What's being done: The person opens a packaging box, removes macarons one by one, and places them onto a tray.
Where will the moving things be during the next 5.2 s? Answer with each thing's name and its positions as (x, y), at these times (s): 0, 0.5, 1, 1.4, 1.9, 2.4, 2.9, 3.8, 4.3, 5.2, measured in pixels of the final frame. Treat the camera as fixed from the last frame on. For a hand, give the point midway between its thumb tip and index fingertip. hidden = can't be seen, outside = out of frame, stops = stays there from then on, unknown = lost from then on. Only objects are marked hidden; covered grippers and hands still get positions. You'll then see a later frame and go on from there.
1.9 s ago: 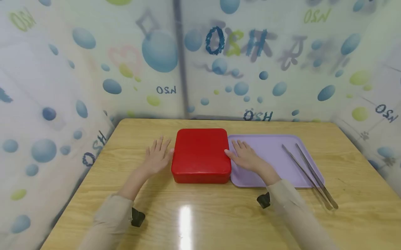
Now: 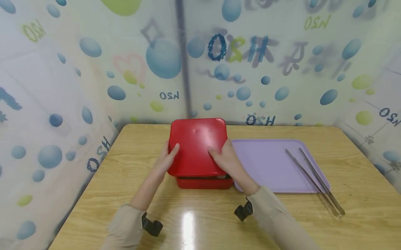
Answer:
red square box lid: (198, 147) (175, 144) (150, 147) (140, 155) (140, 159) (143, 162) stops
left hand: (170, 142) (148, 144) (123, 142) (114, 150) (117, 154) (119, 159) (120, 160) (125, 159) (157, 148) (178, 142)
right hand: (214, 141) (195, 142) (171, 147) (158, 155) (157, 158) (155, 163) (153, 165) (151, 165) (165, 153) (240, 140)

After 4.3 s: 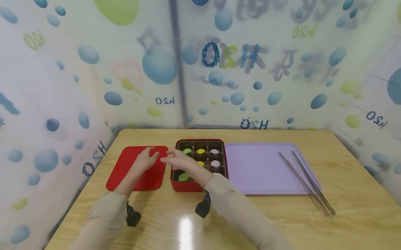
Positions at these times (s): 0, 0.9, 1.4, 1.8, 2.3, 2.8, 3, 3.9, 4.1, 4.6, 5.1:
metal tongs: (306, 182) (306, 182) (306, 182) (306, 182) (303, 178) (297, 171) (288, 163) (254, 141) (241, 139) (213, 135) (202, 131)
left hand: (152, 151) (174, 145) stops
right hand: (160, 156) (234, 143) (272, 145) unknown

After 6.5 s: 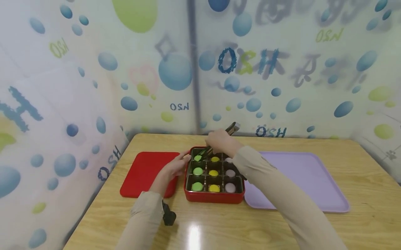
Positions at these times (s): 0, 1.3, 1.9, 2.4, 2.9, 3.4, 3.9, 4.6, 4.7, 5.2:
metal tongs: (219, 140) (257, 135) (282, 141) (280, 147) (279, 147) (287, 144) (276, 140) (232, 144) (228, 145) (218, 145)
green macaron: (198, 158) (225, 146) (250, 152) (252, 160) stops
right hand: (208, 150) (243, 141) (268, 148) (268, 154) (269, 154) (270, 151) (261, 144) (221, 151) (218, 151) (209, 154)

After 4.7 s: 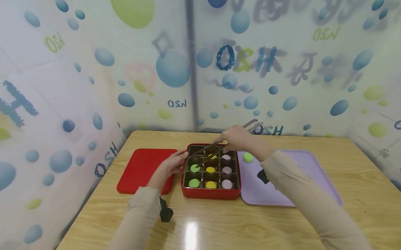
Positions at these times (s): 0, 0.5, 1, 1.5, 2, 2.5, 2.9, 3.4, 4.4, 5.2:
metal tongs: (226, 142) (215, 142) (212, 144) (218, 142) (238, 136) (267, 136) (286, 138) (303, 145) (296, 146) (256, 145)
green macaron: (195, 168) (195, 168) (194, 168) (197, 163) (211, 155) (234, 151) (250, 151) (270, 156) stops
right hand: (215, 149) (206, 151) (203, 153) (208, 150) (226, 145) (252, 143) (270, 146) (288, 152) (280, 150) (244, 151)

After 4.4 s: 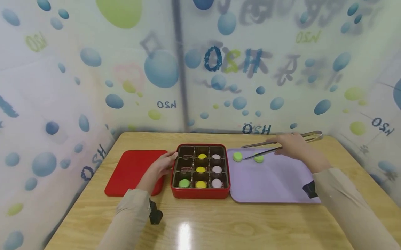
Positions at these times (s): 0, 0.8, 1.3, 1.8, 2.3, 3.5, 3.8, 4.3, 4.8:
metal tongs: (282, 144) (244, 144) (213, 152) (199, 151) (198, 152) (239, 140) (257, 139) (282, 142) (310, 145)
green macaron: (184, 183) (184, 183) (184, 183) (184, 183) (183, 183) (206, 160) (221, 158) (247, 156) (273, 156)
right hand: (267, 148) (233, 150) (204, 158) (190, 159) (189, 165) (225, 148) (241, 147) (267, 149) (293, 152)

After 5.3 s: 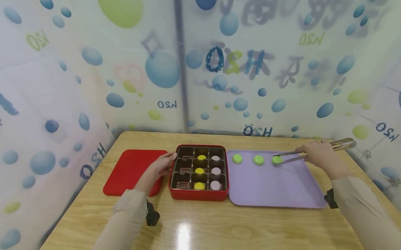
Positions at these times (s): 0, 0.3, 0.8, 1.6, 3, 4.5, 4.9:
metal tongs: (315, 151) (315, 150) (289, 142) (237, 131) (219, 135) (270, 146) (267, 150)
yellow macaron: (201, 158) (201, 158) (201, 158) (201, 158) (200, 157) (241, 166) (241, 172)
right hand: (297, 157) (295, 155) (272, 148) (224, 139) (207, 142) (257, 155) (255, 158)

